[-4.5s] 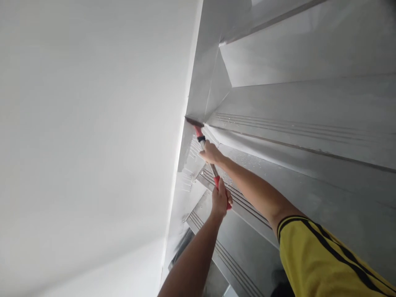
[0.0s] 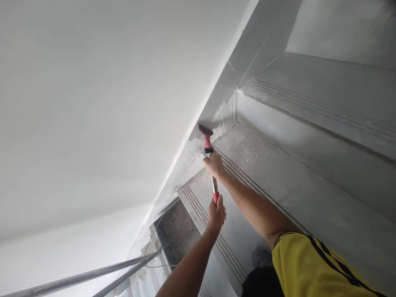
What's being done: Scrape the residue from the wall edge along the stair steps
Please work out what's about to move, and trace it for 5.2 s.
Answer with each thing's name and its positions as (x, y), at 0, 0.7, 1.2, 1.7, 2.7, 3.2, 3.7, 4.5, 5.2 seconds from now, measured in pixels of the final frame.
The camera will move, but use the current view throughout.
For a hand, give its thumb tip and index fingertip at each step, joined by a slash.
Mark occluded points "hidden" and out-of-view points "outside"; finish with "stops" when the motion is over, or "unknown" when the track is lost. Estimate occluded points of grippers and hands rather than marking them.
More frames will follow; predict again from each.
red-handled scraper: (212, 173) (218, 158) (221, 151) (224, 138) (214, 156) (185, 208) (188, 201) (189, 204) (202, 167)
left hand: (222, 195)/(222, 205) (226, 182)/(224, 192) (231, 181)/(228, 192) (231, 169)/(228, 180) (220, 185)/(218, 196) (192, 228)/(192, 244) (197, 221)/(196, 236) (200, 225)/(198, 239) (203, 197)/(200, 207)
right hand: (206, 159)/(205, 156) (210, 144)/(210, 142) (211, 142)/(211, 140) (214, 128)/(216, 126) (207, 149)/(207, 146) (178, 196)/(179, 192) (181, 195)/(182, 190) (180, 197)/(183, 194) (196, 162)/(201, 160)

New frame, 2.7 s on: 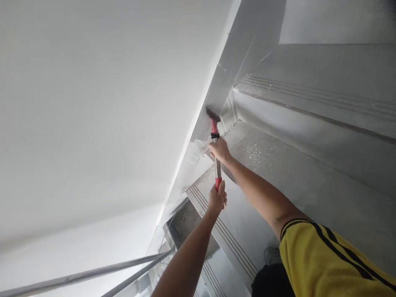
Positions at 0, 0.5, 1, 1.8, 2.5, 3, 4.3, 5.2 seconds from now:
red-handled scraper: (217, 157) (193, 209) (196, 202) (197, 205) (206, 169) (190, 219) (196, 217) (200, 193)
left hand: (224, 185)/(224, 196) (201, 228)/(202, 244) (206, 222)/(206, 237) (208, 226)/(208, 240) (209, 198)/(207, 208) (204, 245)/(205, 259) (210, 238)/(210, 251) (211, 222)/(210, 233)
right hand: (209, 150)/(209, 147) (185, 197)/(186, 194) (188, 197)/(190, 192) (187, 199)/(191, 196) (200, 163)/(205, 161) (184, 219)/(186, 215) (187, 212)/(188, 208) (192, 195)/(194, 192)

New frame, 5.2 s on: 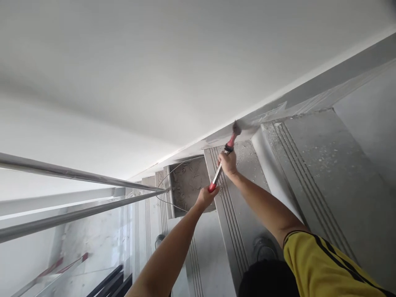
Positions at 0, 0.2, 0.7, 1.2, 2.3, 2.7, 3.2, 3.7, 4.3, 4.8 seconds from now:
red-handled scraper: (223, 159) (222, 163) (246, 150) (229, 163) (227, 164) (233, 162) (241, 157) (252, 148) (244, 156) (245, 153)
left hand: (218, 189)/(212, 197) (221, 191)/(216, 200) (240, 184)/(232, 192) (236, 189)/(229, 201) (230, 189)/(223, 198) (237, 187)/(229, 196) (242, 187)/(233, 195) (248, 184)/(238, 192) (249, 185)/(239, 195) (244, 189)/(235, 199)
right hand: (218, 156)/(221, 155) (218, 158)/(221, 156) (243, 143)/(246, 140) (230, 151)/(233, 146) (226, 156)/(230, 154) (235, 153)/(238, 151) (239, 151)/(243, 148) (247, 146)/(252, 145) (247, 147)/(251, 144) (242, 141)/(250, 138)

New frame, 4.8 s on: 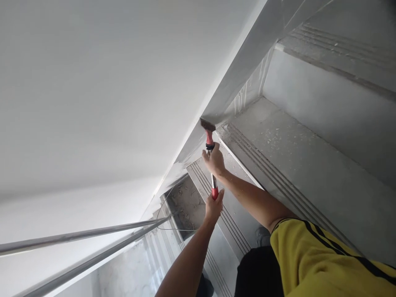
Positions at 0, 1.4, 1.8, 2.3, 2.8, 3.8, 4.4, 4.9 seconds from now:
red-handled scraper: (212, 161) (201, 171) (205, 165) (201, 173) (196, 178) (189, 190) (192, 193) (188, 202)
left hand: (223, 192)/(220, 203) (212, 197)/(208, 209) (211, 194)/(208, 204) (210, 199)/(206, 209) (204, 204)/(201, 212) (203, 210)/(201, 222) (205, 213)/(203, 225) (205, 224)/(208, 233)
right hand: (203, 153)/(209, 147) (197, 163)/(199, 157) (200, 161)/(203, 155) (196, 168)/(198, 163) (191, 173)/(193, 168) (186, 184)/(187, 178) (184, 187)/(186, 181) (177, 201)/(181, 194)

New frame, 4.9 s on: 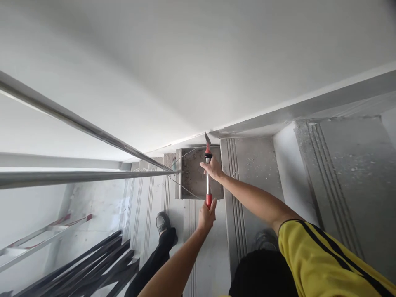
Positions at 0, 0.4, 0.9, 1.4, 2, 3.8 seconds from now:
red-handled scraper: (208, 171) (259, 171) (231, 156) (198, 152) (232, 163) (211, 161)
long-handled metal dustpan: (196, 172) (196, 172) (196, 172) (196, 172) (196, 172) (194, 193)
left hand: (216, 199)/(214, 207) (239, 232)/(234, 236) (217, 238)/(213, 245) (184, 244)/(181, 252) (197, 219)/(196, 225) (183, 202)/(188, 199)
right hand: (199, 164)/(205, 160) (239, 153)/(243, 156) (219, 151)/(223, 153) (194, 152)/(200, 154) (213, 153)/(219, 153) (192, 153)/(198, 154)

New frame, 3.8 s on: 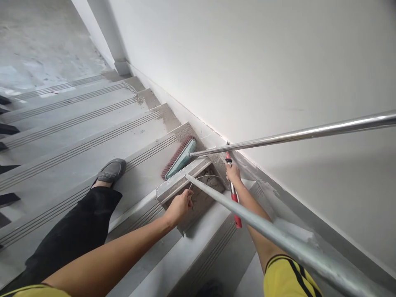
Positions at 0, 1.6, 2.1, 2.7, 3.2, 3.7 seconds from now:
red-handled scraper: (233, 185) (226, 170) (223, 167) (242, 204) (232, 193) (230, 182)
left hand: (191, 196)/(194, 196) (186, 204)/(187, 207) unknown
right hand: (226, 161)/(225, 167) (222, 161)/(222, 167) (219, 157)/(219, 162) (234, 184)/(236, 186) (228, 168)/(232, 173) (222, 159)/(224, 162)

